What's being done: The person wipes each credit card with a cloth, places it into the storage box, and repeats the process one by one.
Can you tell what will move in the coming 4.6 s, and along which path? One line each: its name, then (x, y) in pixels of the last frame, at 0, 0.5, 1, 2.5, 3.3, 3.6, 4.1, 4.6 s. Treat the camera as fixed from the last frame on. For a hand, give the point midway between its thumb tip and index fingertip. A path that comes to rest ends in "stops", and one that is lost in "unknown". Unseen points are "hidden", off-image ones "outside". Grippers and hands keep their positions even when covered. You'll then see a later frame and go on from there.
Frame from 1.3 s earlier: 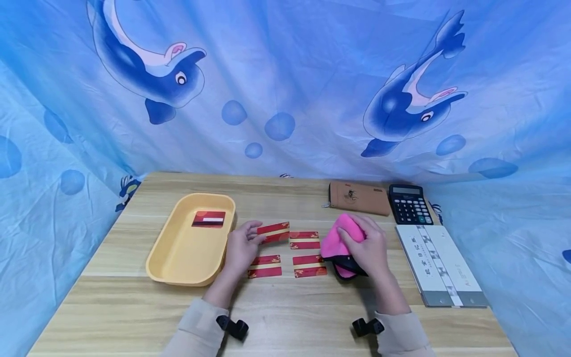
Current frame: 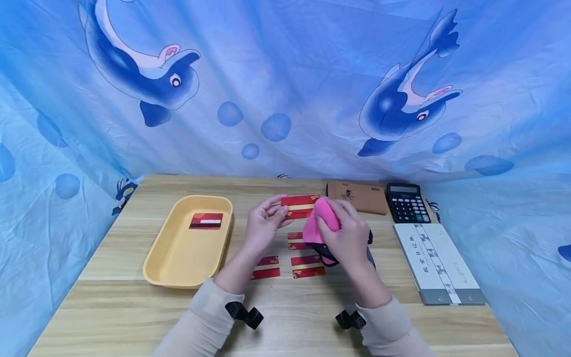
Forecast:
pink and black cloth: (324, 228) (305, 232) (318, 229) (329, 230) (319, 229) (310, 231) stops
left hand: (283, 202) (292, 210) (287, 210) (272, 211) (283, 215) stops
right hand: (317, 208) (294, 215) (310, 209) (326, 209) (309, 209) (298, 213) stops

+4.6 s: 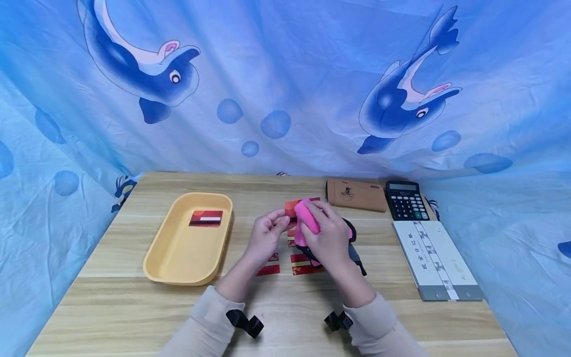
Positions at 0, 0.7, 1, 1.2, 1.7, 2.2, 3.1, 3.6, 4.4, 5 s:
red credit card: (302, 209) (298, 212) (288, 209) (267, 200) (225, 194) (204, 203) (206, 215) stops
pink and black cloth: (309, 228) (311, 230) (321, 230) (324, 231) (325, 233) (325, 235) (324, 236) (328, 237) (338, 238) (343, 240)
left hand: (286, 215) (281, 218) (269, 212) (249, 206) (205, 199) (182, 207) (185, 212) (197, 203) (253, 209) (281, 227)
right hand: (298, 212) (306, 209) (315, 208) (318, 210) (320, 211) (319, 213) (317, 215) (322, 215) (337, 216) (342, 219)

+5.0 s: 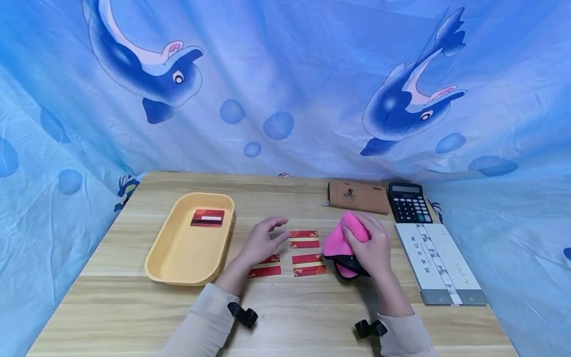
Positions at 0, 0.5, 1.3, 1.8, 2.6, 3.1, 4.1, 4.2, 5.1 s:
red credit card: (304, 239) (305, 238) (303, 240) (293, 237) (307, 209) (312, 211) (317, 212) (317, 212) (294, 205)
pink and black cloth: (345, 243) (347, 245) (351, 247) (349, 246) (334, 232) (318, 228) (306, 233) (301, 235) (333, 231)
left hand: (283, 228) (294, 236) (292, 233) (282, 230) (291, 211) (299, 213) (291, 217) (291, 218) (279, 212)
right hand: (344, 221) (344, 224) (349, 225) (346, 225) (329, 210) (308, 209) (294, 215) (287, 219) (331, 210)

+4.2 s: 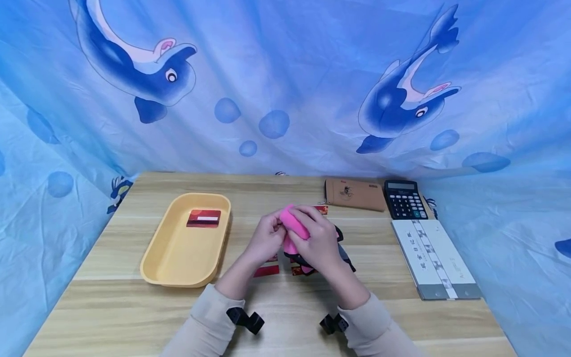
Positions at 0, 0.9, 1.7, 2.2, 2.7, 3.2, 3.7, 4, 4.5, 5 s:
red credit card: (315, 211) (292, 205) (288, 206) (283, 205) (303, 213) (301, 213) (309, 210) (310, 211) (297, 216) (272, 209)
pink and black cloth: (299, 234) (330, 230) (332, 231) (328, 231) (314, 231) (302, 233) (298, 231) (300, 232) (318, 232) (330, 235)
left hand: (288, 217) (276, 211) (274, 211) (266, 205) (289, 215) (286, 217) (288, 218) (288, 218) (278, 217) (254, 211)
right hand: (285, 218) (328, 209) (331, 210) (326, 211) (305, 210) (296, 212) (287, 217) (287, 218) (314, 211) (326, 213)

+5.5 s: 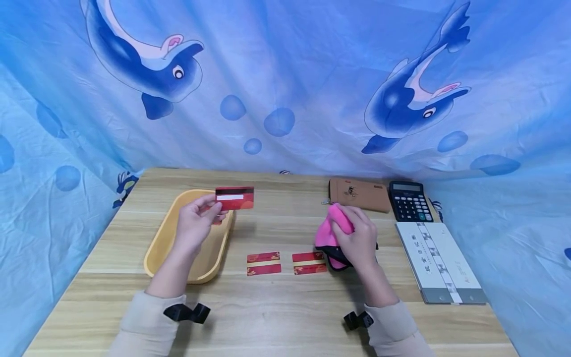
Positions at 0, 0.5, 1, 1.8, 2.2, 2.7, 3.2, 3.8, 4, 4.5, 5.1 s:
red credit card: (235, 198) (209, 201) (207, 212) (208, 218) stops
red credit card: (264, 264) (264, 264) (264, 264) (264, 264) (264, 264) (264, 264) (265, 265) (265, 265) (265, 266) (271, 257) (281, 225)
pink and black cloth: (335, 235) (335, 236) (335, 238) (338, 240) (344, 239) (349, 241) (350, 241) (350, 242) (349, 243) (348, 245) (341, 235)
left hand: (215, 201) (189, 202) (186, 210) (205, 199) (237, 216) (263, 247) (259, 263) (256, 266) (257, 266) (258, 251) (266, 218)
right hand: (331, 213) (331, 214) (332, 216) (335, 217) (341, 217) (348, 219) (350, 219) (349, 221) (347, 221) (346, 222) (338, 213)

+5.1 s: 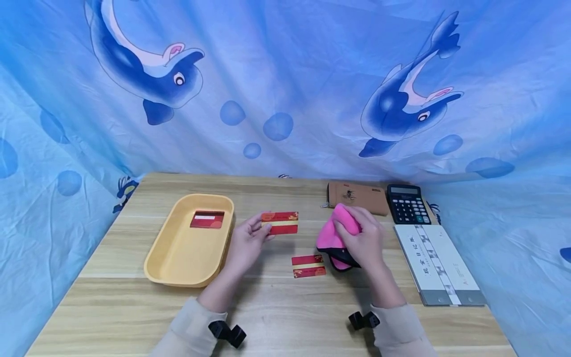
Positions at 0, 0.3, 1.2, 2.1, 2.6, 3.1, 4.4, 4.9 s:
red credit card: (279, 223) (287, 209) (302, 211) (299, 212) (288, 208) (291, 206) (299, 216) (304, 213)
pink and black cloth: (339, 236) (329, 233) (305, 232) (302, 232) (327, 229) (332, 228) (311, 233) (300, 238)
left hand: (265, 220) (270, 207) (290, 210) (287, 213) (272, 209) (273, 211) (285, 218) (286, 221)
right hand: (336, 214) (323, 212) (299, 211) (297, 211) (324, 207) (332, 206) (303, 213) (293, 218)

